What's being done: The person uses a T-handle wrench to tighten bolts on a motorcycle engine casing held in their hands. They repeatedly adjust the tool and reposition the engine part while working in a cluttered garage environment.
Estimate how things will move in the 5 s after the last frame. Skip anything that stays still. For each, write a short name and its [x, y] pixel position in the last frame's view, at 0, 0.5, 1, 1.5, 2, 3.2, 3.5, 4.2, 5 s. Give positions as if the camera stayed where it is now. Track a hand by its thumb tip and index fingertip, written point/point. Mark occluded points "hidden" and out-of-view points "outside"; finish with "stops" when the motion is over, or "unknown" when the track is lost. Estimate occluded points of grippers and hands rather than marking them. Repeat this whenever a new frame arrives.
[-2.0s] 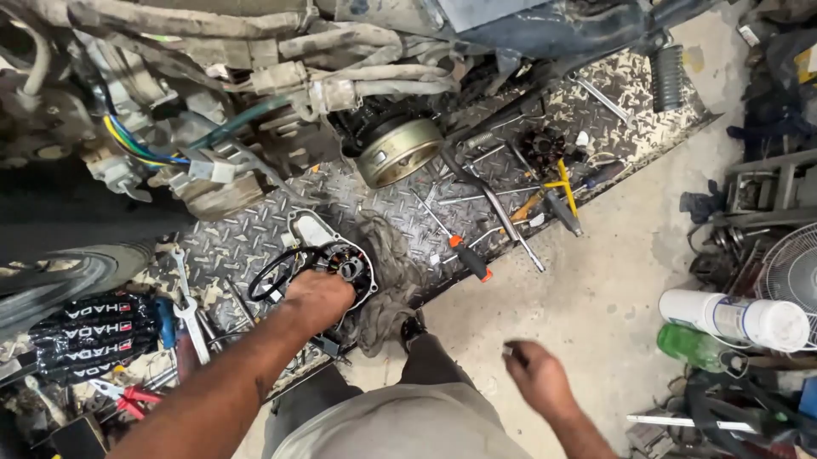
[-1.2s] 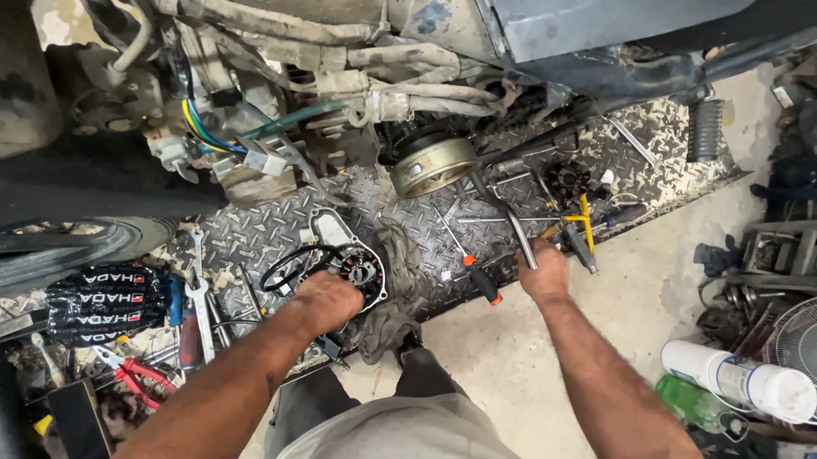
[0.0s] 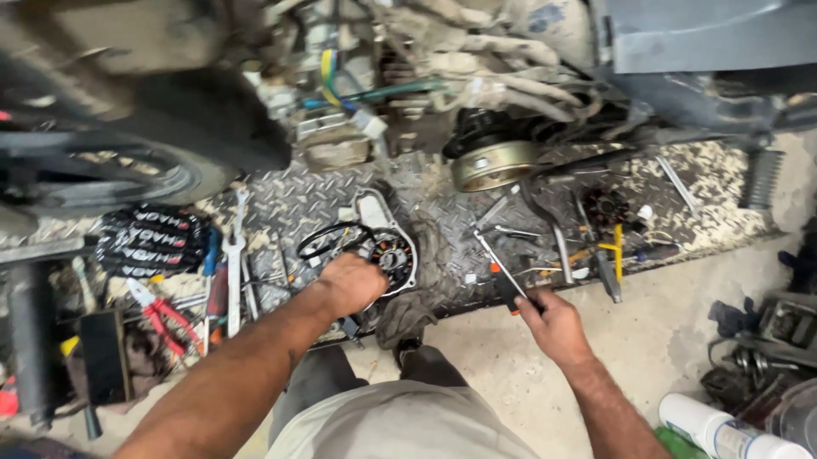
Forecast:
T-handle socket wrench: [506, 272] [539, 266] [432, 308] [407, 317] [391, 317] [390, 320] [377, 312] [371, 327] [383, 310]
left hand: [372, 289]/[368, 298] [322, 307]/[332, 312] [319, 318]/[350, 291] [340, 319]/[340, 315] [350, 319]/[348, 317] [347, 318]/[343, 322] [347, 315]/[349, 313] stops
right hand: [518, 301]/[520, 296] [492, 327]/[489, 323] [376, 308]/[370, 300] [366, 316]/[360, 297] [354, 313]/[346, 305] [356, 323]/[375, 320] [353, 320]/[336, 310] [350, 328]/[332, 322] [356, 317]/[347, 310]

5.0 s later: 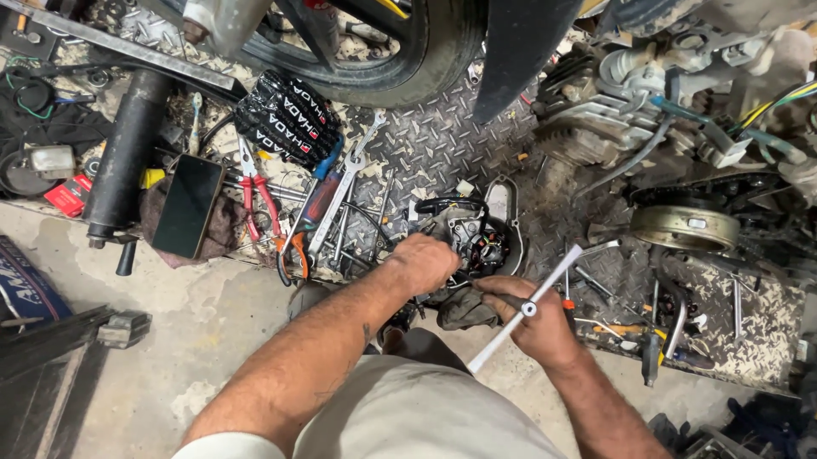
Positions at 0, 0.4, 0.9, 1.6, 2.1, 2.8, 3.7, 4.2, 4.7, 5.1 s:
T-handle socket wrench: [517, 303] [522, 305] [532, 297] [516, 299] [525, 298] [571, 297] [528, 271] [535, 275] [591, 284] [585, 290]
left hand: [439, 286]/[436, 280] [439, 291]/[434, 280] [440, 290]/[442, 275] [440, 291]/[441, 277] [440, 291]/[445, 273] [441, 292]/[457, 262] [447, 299]/[454, 279] [446, 298]/[448, 290] [446, 298]/[450, 288] [448, 301]/[454, 282]
right hand: [483, 296]/[479, 285] [486, 298]/[477, 288] [497, 291]/[497, 285] [497, 297]/[489, 285] [495, 299]/[487, 286] [523, 291]/[524, 278] [496, 267]/[490, 255] [497, 272]/[494, 261] [546, 270]/[550, 264] [537, 277]/[542, 270]

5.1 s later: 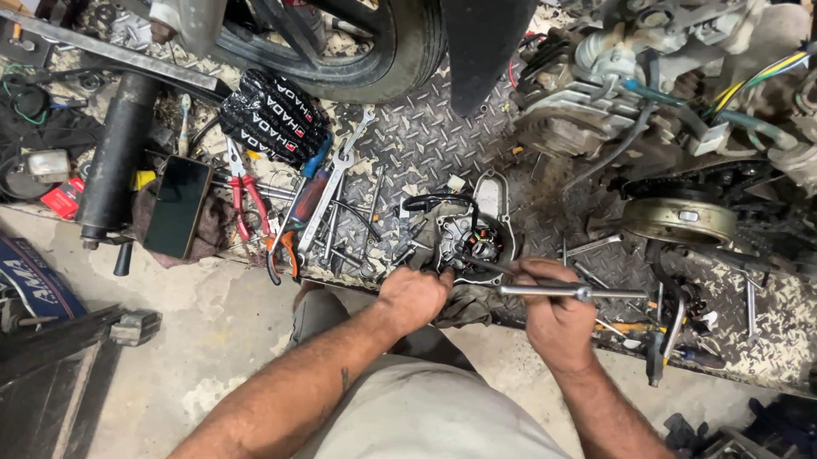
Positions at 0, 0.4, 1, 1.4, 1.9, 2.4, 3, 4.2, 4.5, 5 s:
T-handle socket wrench: [568, 288] [652, 364] [610, 412] [586, 399] [584, 396] [578, 394] [603, 406] [623, 436] [650, 386] [530, 285]
left hand: [437, 299]/[444, 280] [454, 254]/[459, 252] [435, 274]/[451, 256] [443, 260]/[442, 263] [441, 264]/[445, 268] [449, 262]/[446, 270] [448, 256]/[453, 253] [448, 245]/[449, 256] [416, 252]/[416, 276] [427, 295]/[443, 276]
right hand: [520, 275]/[524, 268] [603, 359]/[604, 337] [589, 412]/[582, 397] [570, 406]/[561, 405] [569, 405]/[563, 410] [564, 405]/[557, 411] [582, 410]/[574, 406] [604, 424]/[587, 413] [626, 373]/[624, 360] [500, 275]/[496, 267]

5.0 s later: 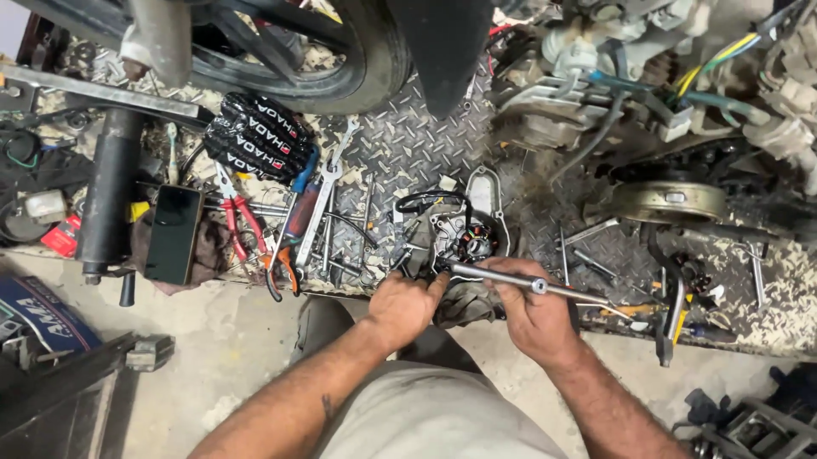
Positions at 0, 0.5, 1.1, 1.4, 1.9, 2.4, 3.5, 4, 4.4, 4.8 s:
T-handle socket wrench: [525, 283] [516, 269] [515, 268] [523, 251] [514, 270] [497, 289] [537, 302] [523, 286] hidden hidden
left hand: [429, 299]/[443, 278] [428, 295]/[441, 281] [430, 297]/[442, 283] [430, 301]/[444, 282] [429, 298]/[444, 278] [429, 297]/[447, 277] [410, 264]/[428, 262] [422, 255]/[438, 261] [426, 254]/[438, 261] [412, 249]/[439, 238]
right hand: [495, 276]/[490, 268] [491, 267]/[482, 261] [492, 269]/[479, 258] [496, 259]/[486, 247] [478, 268]/[487, 259] [468, 280]/[467, 269] [542, 312]/[546, 297] [514, 284]/[520, 272] [463, 263]/[463, 256] [448, 256]/[447, 253]

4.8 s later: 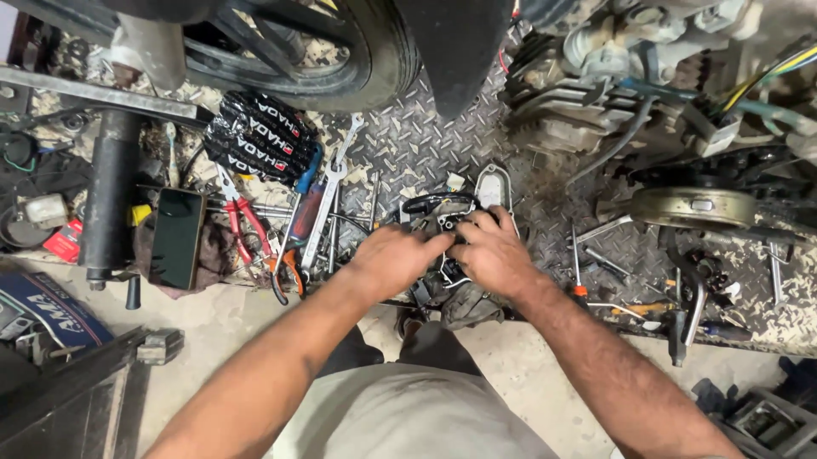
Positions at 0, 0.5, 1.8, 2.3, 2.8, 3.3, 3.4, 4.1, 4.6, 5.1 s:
left hand: [421, 255]/[448, 243] [362, 323]/[375, 295] [373, 336]/[376, 304] [371, 338]/[377, 308] [390, 329]/[398, 303] [385, 337]/[393, 314] [386, 338]/[390, 310] [396, 339]/[397, 309] [400, 337]/[402, 310] [391, 343]/[395, 315]

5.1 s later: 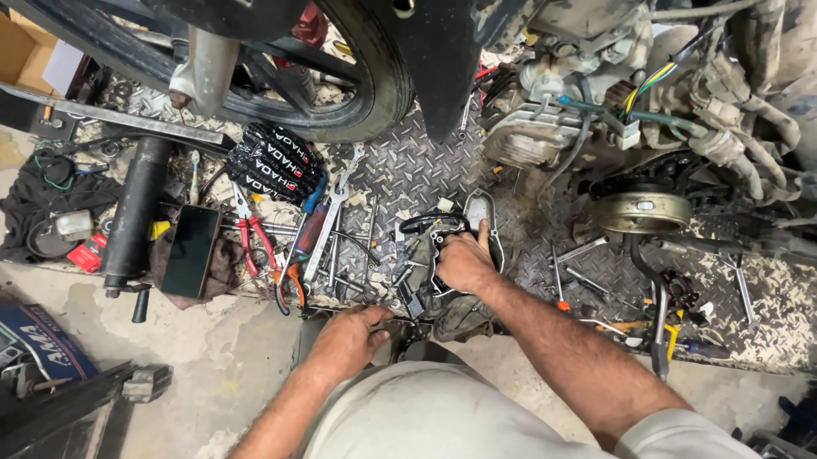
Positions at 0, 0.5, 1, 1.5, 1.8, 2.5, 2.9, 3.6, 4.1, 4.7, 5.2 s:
left hand: [389, 340]/[392, 316] [384, 339]/[387, 317] [407, 276]/[446, 277] [443, 258]/[440, 269] [451, 262]/[447, 276] [439, 274]/[450, 282] [439, 271]/[448, 286] [434, 267]/[443, 276] [436, 268]/[442, 283] [417, 268]/[439, 254] [424, 316]/[434, 296]
right hand: [441, 269]/[441, 272] [457, 259]/[453, 257] [495, 348]/[492, 336] [508, 392]/[507, 385] [497, 408]/[496, 398] [511, 415]/[509, 409] [521, 410]/[518, 403] [524, 399]/[522, 391] [519, 397]/[516, 390] [537, 360]/[538, 346] [528, 316]/[531, 310]

